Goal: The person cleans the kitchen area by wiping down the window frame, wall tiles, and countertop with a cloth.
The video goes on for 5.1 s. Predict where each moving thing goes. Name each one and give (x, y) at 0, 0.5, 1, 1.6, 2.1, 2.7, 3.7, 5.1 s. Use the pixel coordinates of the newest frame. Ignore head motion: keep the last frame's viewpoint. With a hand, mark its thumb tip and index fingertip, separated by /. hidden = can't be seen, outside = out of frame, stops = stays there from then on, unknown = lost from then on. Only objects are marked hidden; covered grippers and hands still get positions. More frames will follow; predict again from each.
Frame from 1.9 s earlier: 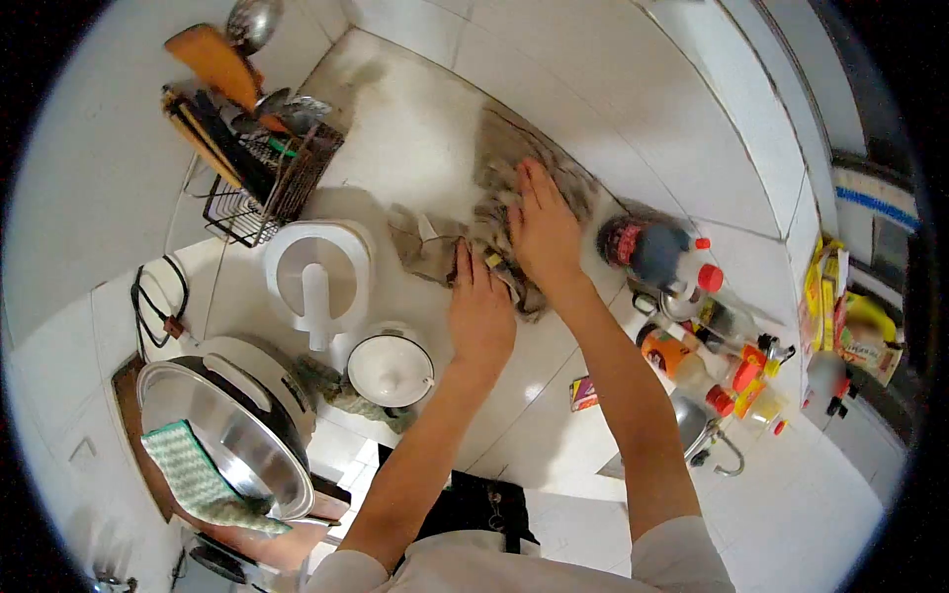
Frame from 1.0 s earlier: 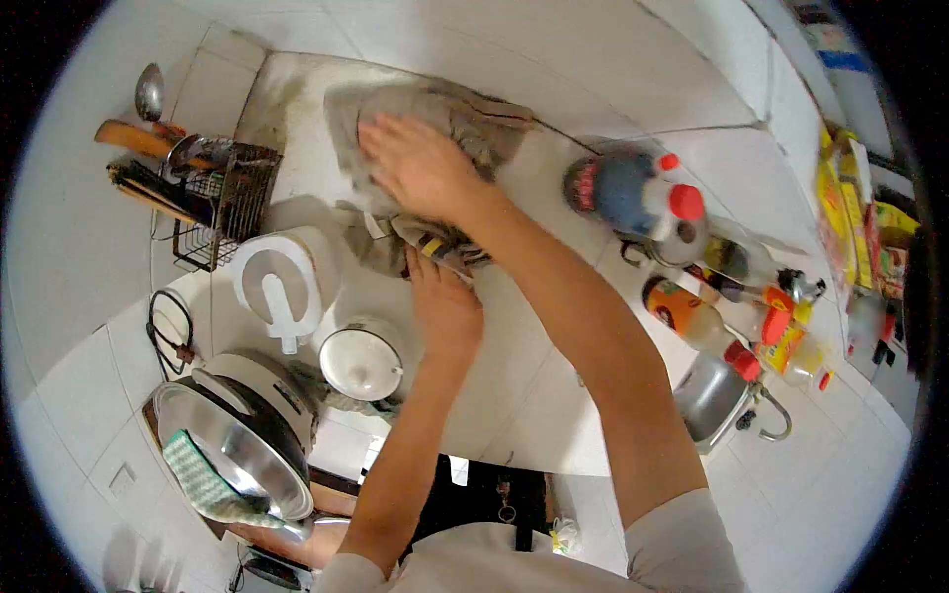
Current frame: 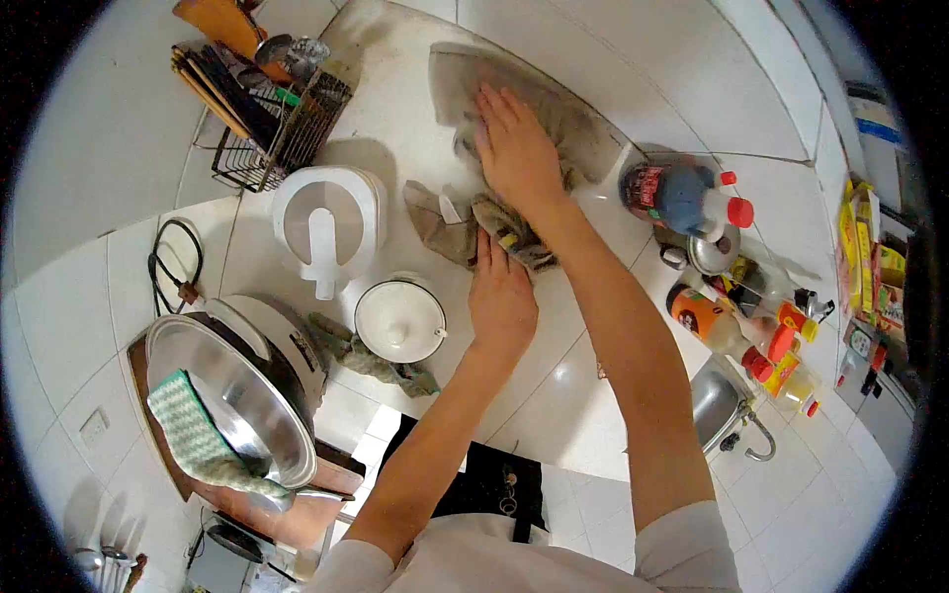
gray-brown cleaning cloth: (504, 160) (470, 131) (434, 110) (433, 124) (410, 102) (550, 213) (553, 178) (527, 337)
left hand: (521, 275)/(511, 258) (507, 239)/(480, 210) (495, 209)/(468, 181) (504, 222)/(487, 201) (460, 160)/(431, 137) (523, 256)/(518, 222) (522, 219)/(528, 191) (502, 367)/(502, 344)
right hand: (478, 136)/(484, 96) (440, 113)/(432, 70) (400, 108)/(377, 83) (411, 115)/(390, 87) (369, 47)/(358, 20) (556, 214)/(582, 178) (565, 195)/(597, 167) (522, 370)/(534, 346)

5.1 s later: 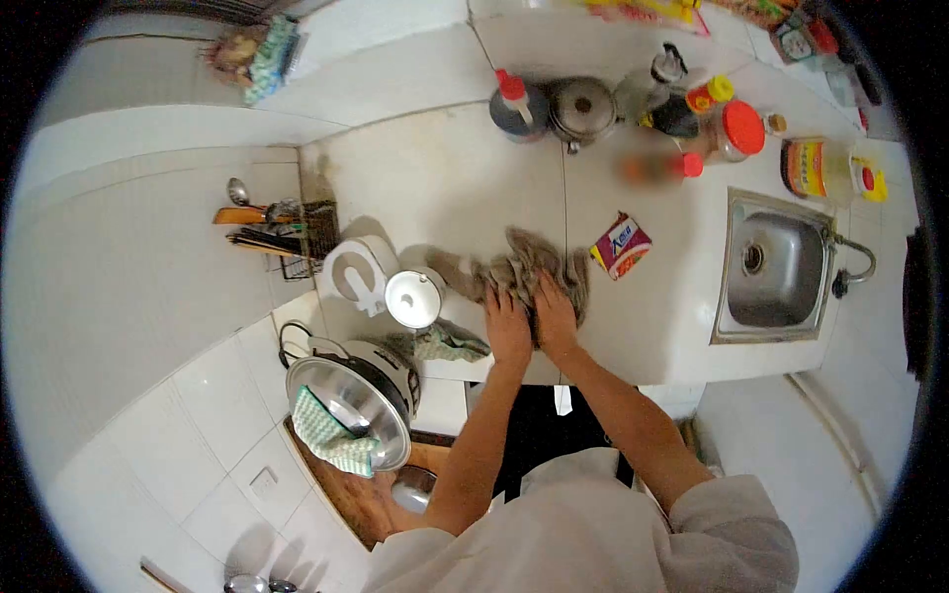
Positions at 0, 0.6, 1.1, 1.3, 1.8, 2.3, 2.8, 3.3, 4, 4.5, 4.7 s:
gray-brown cleaning cloth: (526, 277) (452, 227) (383, 176) (377, 114) (348, 106) (337, 75) (364, 95) (331, 107) (348, 109) (388, 84) (374, 82)
left hand: (519, 309)/(512, 292) (422, 237)/(435, 219) (350, 184)/(368, 163) (363, 127)/(388, 102) (332, 95)/(343, 102) (345, 56)/(349, 85) (352, 87)/(385, 86) (322, 99)/(343, 91) (317, 105)/(311, 120) (365, 84)/(363, 91) (324, 100)/(339, 89)
right hand: (537, 304)/(536, 281) (473, 240)/(463, 212) (381, 39)/(365, 19) (424, 0)/outside outside outside outside outside (433, 2)/outside stops

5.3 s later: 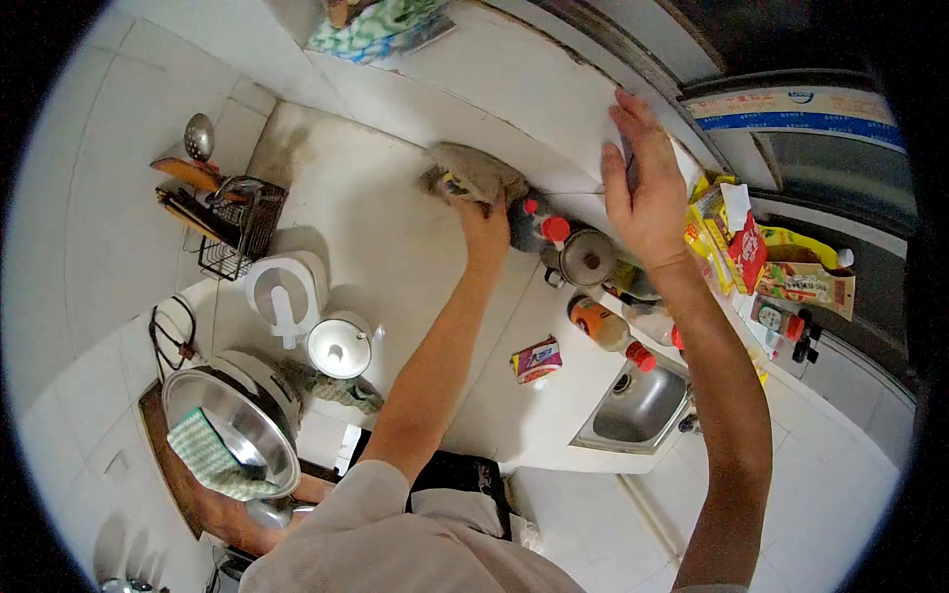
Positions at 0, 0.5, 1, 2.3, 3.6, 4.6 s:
gray-brown cleaning cloth: (472, 175) (486, 189) (528, 177) (450, 119) (333, 107) (472, 168)
left hand: (498, 187)/(467, 167) (513, 208)/(480, 182) (546, 209)/(517, 171) (460, 121)/(410, 114) (305, 95)/(317, 104) (459, 159)/(435, 147)

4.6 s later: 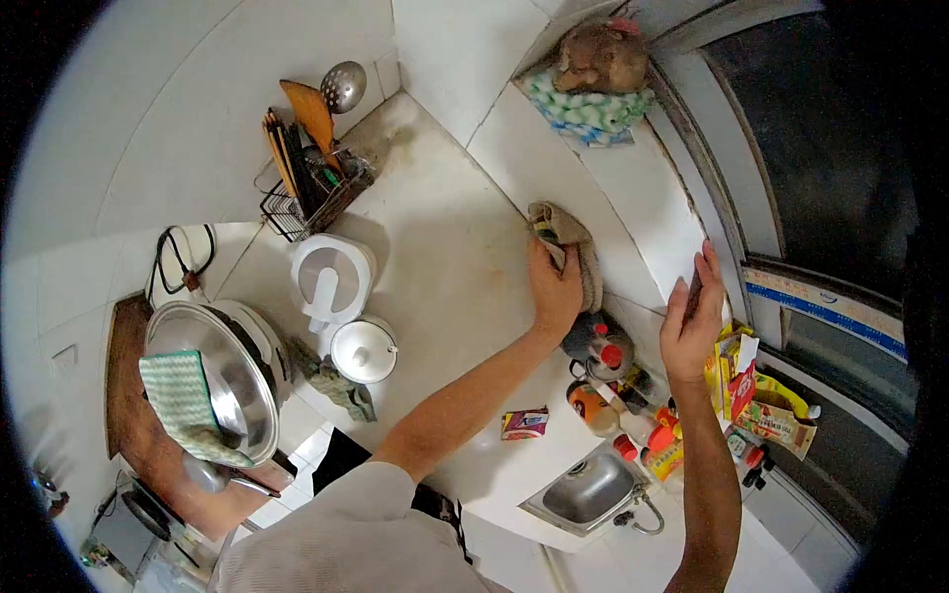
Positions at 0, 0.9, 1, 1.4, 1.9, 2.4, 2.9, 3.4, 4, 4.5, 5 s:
gray-brown cleaning cloth: (566, 249) (535, 227) (540, 219) (547, 232) (531, 214) (557, 232) (520, 190) (515, 159) (550, 191) (551, 199) (562, 234)
left hand: (560, 237)/(542, 215) (527, 208)/(517, 194) (532, 216)/(521, 198) (539, 224)/(524, 204) (529, 219)/(519, 200) (568, 245)/(543, 220) (520, 187)/(491, 163) (525, 165)/(481, 138) (559, 196)/(520, 166) (541, 170)/(501, 142) (578, 251)/(533, 214)

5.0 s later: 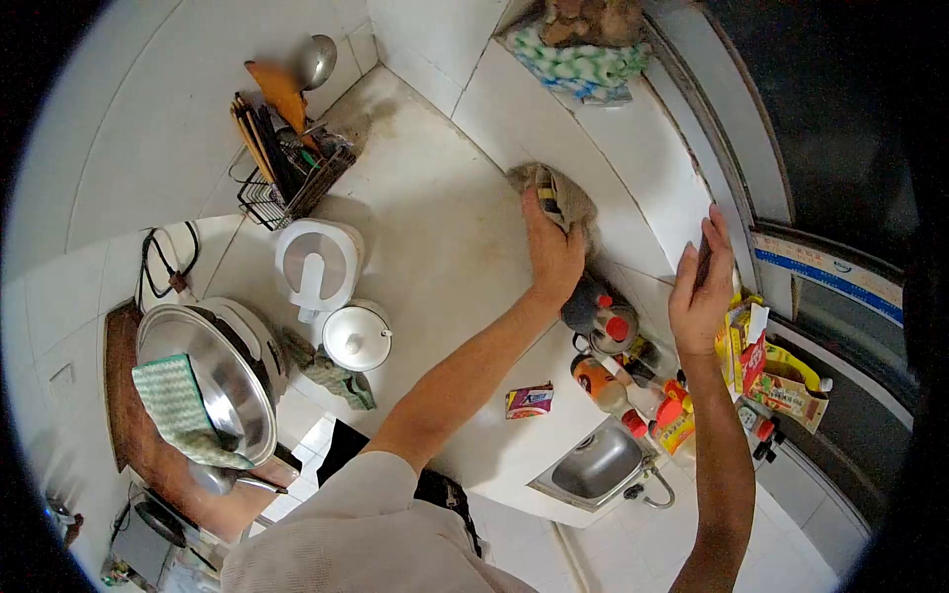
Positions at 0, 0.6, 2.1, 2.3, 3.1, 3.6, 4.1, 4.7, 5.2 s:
gray-brown cleaning cloth: (558, 202) (564, 197) (551, 212) (498, 126) outside (451, 42) hidden hidden hidden
left hand: (576, 218)/(526, 182) (589, 225)/(550, 188) (570, 237)/(538, 193) (512, 143)/(467, 113) outside outside/(417, 3) unknown
right hand: (694, 247)/(708, 221) (693, 249)/(708, 224) (696, 247)/(710, 221) (698, 247)/(711, 221) (701, 248)/(714, 221) (706, 256)/(721, 228) (708, 262)/(723, 235) stops

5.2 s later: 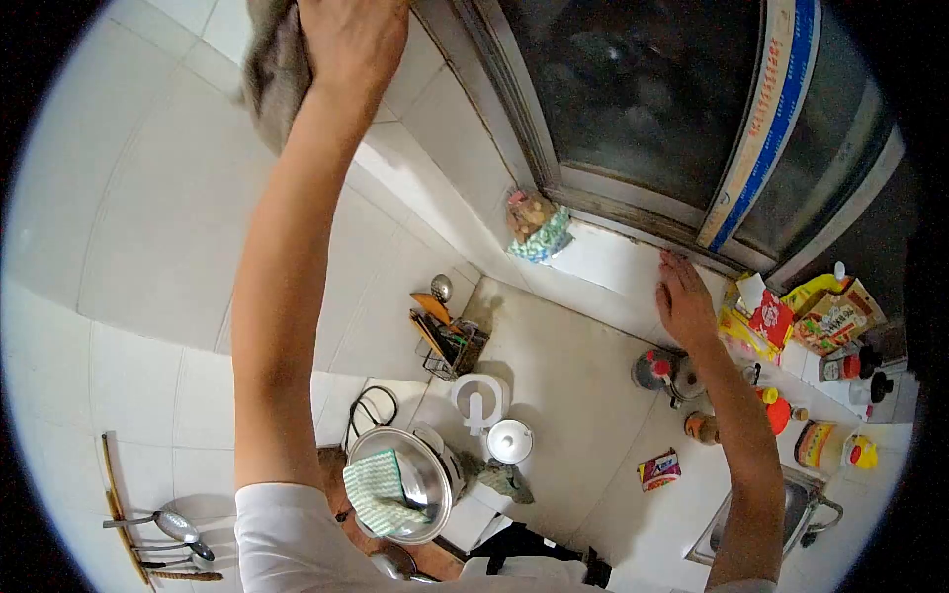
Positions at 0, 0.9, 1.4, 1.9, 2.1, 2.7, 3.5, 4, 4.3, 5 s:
gray-brown cleaning cloth: (279, 67) (254, 58) (445, 231) (408, 201) (388, 185) (501, 265) (464, 249) (538, 277) (332, 134) (383, 194)
left hand: outside outside (455, 225)/(426, 220) unknown

